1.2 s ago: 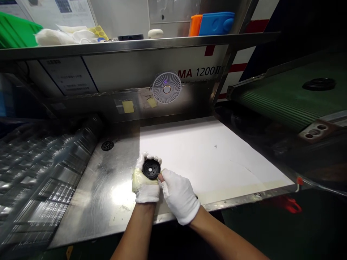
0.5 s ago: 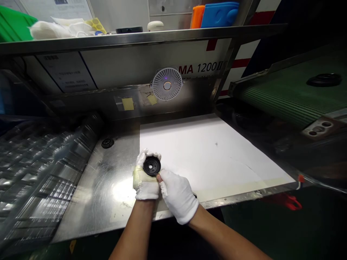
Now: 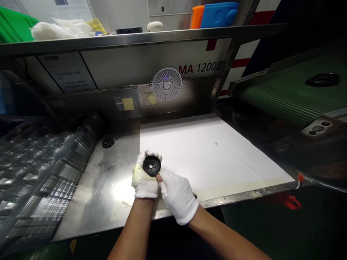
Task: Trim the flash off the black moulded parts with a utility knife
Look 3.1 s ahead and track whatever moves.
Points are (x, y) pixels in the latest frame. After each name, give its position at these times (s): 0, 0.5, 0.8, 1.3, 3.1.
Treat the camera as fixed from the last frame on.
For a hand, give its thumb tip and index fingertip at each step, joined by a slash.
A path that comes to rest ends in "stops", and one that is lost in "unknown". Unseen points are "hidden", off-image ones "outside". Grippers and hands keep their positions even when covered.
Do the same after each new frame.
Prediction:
slim utility knife: (158, 178) (161, 176) (167, 170) (164, 173) (233, 176)
left hand: (147, 152)/(147, 152) (150, 150)/(150, 150) (152, 155)/(154, 150) (151, 155)/(153, 151) (145, 157)/(152, 148)
right hand: (161, 177)/(161, 180) (165, 175)/(163, 179) (169, 173)/(167, 177) (166, 175)/(164, 177) (238, 171)/(225, 162)

